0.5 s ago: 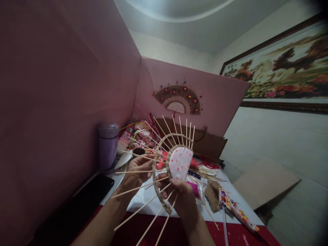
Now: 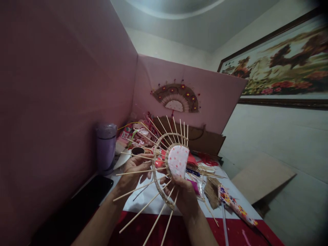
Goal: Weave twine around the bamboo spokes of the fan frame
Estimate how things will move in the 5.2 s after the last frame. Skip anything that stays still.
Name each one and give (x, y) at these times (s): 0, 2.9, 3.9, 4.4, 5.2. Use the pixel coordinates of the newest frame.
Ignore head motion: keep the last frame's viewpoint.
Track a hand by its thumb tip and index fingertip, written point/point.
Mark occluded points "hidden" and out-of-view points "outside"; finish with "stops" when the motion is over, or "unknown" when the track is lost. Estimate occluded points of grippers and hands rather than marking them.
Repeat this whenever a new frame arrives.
bamboo-spoke fan frame with dotted half-circle base: (170, 160) (171, 170) (166, 172) stops
jute twine: (153, 161) (145, 153) (149, 152) (146, 154) (150, 155)
left hand: (153, 161)/(154, 156) (134, 157)/(130, 161) (143, 153)/(141, 154) (134, 152)/(137, 153) (158, 160)/(158, 157)
right hand: (173, 176)/(166, 172) (177, 174)/(175, 168) (173, 178)/(169, 170) (175, 178)/(170, 170) (174, 180)/(168, 172)

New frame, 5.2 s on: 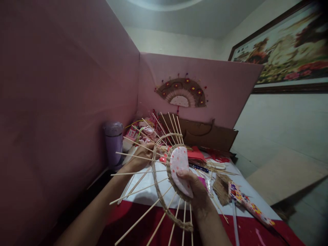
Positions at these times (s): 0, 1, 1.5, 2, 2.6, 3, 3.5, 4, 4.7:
bamboo-spoke fan frame with dotted half-circle base: (171, 167) (173, 166) (169, 167) (169, 168) (169, 168) (171, 168) (171, 168) (172, 167) (199, 157)
jute twine: (154, 150) (157, 154) (153, 155) (153, 157) (152, 159) (154, 158) (154, 157) (155, 156) (179, 145)
left hand: (161, 155)/(162, 153) (169, 168)/(171, 170) (166, 169)/(167, 175) (170, 171)/(169, 178) (169, 169)/(165, 176) (169, 168)/(168, 175) (170, 167)/(171, 168) (169, 164)/(168, 170) (185, 182)/(186, 176)
right hand: (177, 174)/(172, 167) (181, 168)/(176, 162) (178, 171)/(172, 166) (179, 171)/(173, 166) (179, 171)/(174, 167) (181, 172)/(175, 167) (181, 171)/(174, 166) (183, 169)/(177, 162) (203, 164)/(195, 158)

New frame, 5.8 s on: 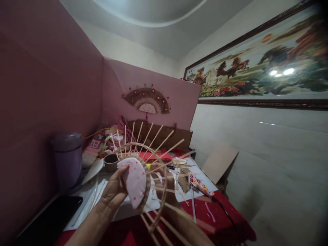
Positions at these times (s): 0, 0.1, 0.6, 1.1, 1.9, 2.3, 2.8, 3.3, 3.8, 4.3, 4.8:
bamboo-spoke fan frame with dotted half-circle base: (144, 179) (142, 182) (142, 185) (142, 186) (143, 187) (141, 188) (147, 189) stops
jute twine: (160, 173) (161, 175) (163, 180) (163, 183) (169, 187) (168, 190) (169, 196) (166, 193) stops
left hand: (130, 167)/(131, 163) (131, 168)/(133, 166) (130, 169)/(132, 168) (129, 169)/(132, 167) (132, 170)/(134, 168) (132, 170)/(134, 169) (138, 171)/(137, 170) stops

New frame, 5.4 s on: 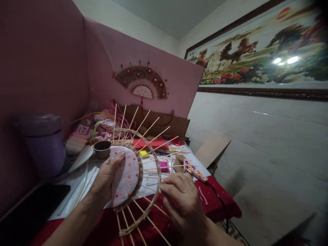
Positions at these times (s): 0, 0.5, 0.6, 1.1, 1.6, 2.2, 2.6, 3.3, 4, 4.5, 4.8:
bamboo-spoke fan frame with dotted half-circle base: (138, 176) (138, 176) (137, 176) (136, 176) (136, 177) (136, 176) (136, 175) (136, 175) (135, 175) (133, 174) (130, 174)
jute twine: (159, 182) (159, 183) (159, 183) (161, 185) (161, 183) (161, 180) (160, 181) (159, 180) (158, 180) (161, 173) (158, 167)
left hand: (127, 157)/(127, 156) (125, 155)/(124, 154) (125, 156)/(124, 154) (127, 159)/(129, 157) (124, 158)/(126, 156) (124, 157)/(125, 156) (124, 156)/(124, 155) (123, 156)/(123, 155) (122, 156)/(122, 155) (119, 155)/(121, 153) (120, 156)/(125, 154)
right hand: (168, 193)/(160, 191) (166, 191)/(159, 189) (167, 192)/(160, 189) (171, 195)/(163, 191) (171, 189)/(164, 189) (170, 189)/(169, 192) (164, 193)/(163, 191) (166, 190)/(164, 191) (164, 186)/(158, 184) (175, 178)/(169, 178) (177, 164)/(172, 166)

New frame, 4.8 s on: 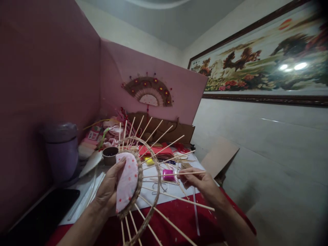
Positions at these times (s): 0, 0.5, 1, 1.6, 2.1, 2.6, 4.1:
bamboo-spoke fan frame with dotted half-circle base: (138, 180) (127, 179) (130, 184) (149, 170) (160, 163) (156, 163) (156, 163)
jute twine: (165, 175) (140, 176) (108, 181) (131, 159) (139, 151) (142, 149) (144, 148)
left hand: (128, 162)/(133, 160) (127, 160)/(131, 160) (133, 160)/(134, 156) (112, 159)/(116, 152) (131, 145)/(133, 141) (142, 155)/(143, 150) (142, 152)/(145, 152)
right hand: (184, 172)/(179, 174) (130, 171)/(125, 176) (142, 167)/(138, 169) (160, 160)/(160, 159) (170, 156)/(171, 154) stops

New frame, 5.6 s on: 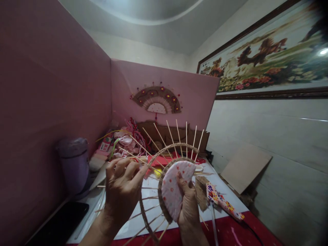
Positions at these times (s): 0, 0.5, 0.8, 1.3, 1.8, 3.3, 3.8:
jute twine: (148, 165) (147, 168) (147, 167) (148, 167) (148, 166) (148, 167) (144, 173)
left hand: (145, 170)/(151, 168) (145, 170)/(150, 173) (144, 171)/(148, 176) (140, 173)/(149, 175) (142, 172)/(147, 174) (143, 175)/(145, 175) (139, 177)/(140, 182)
right hand: (179, 174)/(179, 169) (178, 173)/(178, 169) (178, 173)/(179, 169) (178, 173)/(179, 169) (178, 173)/(179, 169) (178, 174)/(177, 172) (173, 172)/(173, 172)

